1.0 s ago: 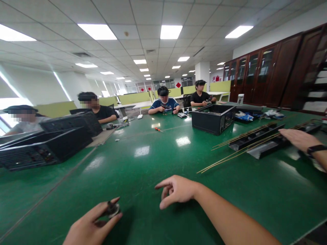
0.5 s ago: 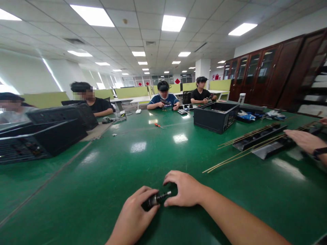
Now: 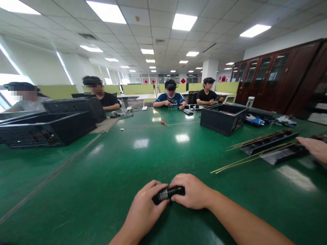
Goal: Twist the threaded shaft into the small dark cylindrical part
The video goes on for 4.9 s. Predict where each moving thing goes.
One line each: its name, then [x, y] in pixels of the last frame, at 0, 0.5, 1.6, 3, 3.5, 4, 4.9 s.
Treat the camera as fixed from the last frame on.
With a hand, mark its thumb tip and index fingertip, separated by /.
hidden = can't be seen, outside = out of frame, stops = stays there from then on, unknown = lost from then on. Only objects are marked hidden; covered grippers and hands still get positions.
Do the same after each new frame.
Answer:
left hand: [165, 198]/[171, 190] [165, 199]/[171, 192] [164, 197]/[170, 190] [163, 197]/[168, 188] [163, 196]/[168, 187] [162, 196]/[167, 186] [161, 195]/[166, 185]
right hand: [173, 200]/[168, 193] [171, 199]/[168, 194] [171, 197]/[169, 193] [172, 195]/[170, 191] [173, 195]/[170, 191] [174, 194]/[171, 190] [175, 192]/[173, 189]

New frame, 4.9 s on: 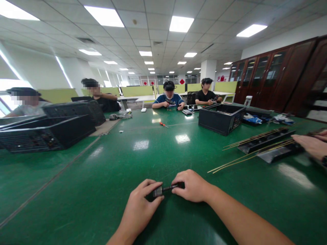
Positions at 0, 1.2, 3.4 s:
dark threaded shaft: [175, 186] [176, 184] [165, 197]
left hand: [160, 195]/[164, 185] [159, 194]/[163, 185] [134, 223]/[134, 196]
right hand: [173, 192]/[171, 189] [177, 188]/[174, 186] [164, 199]/[160, 203]

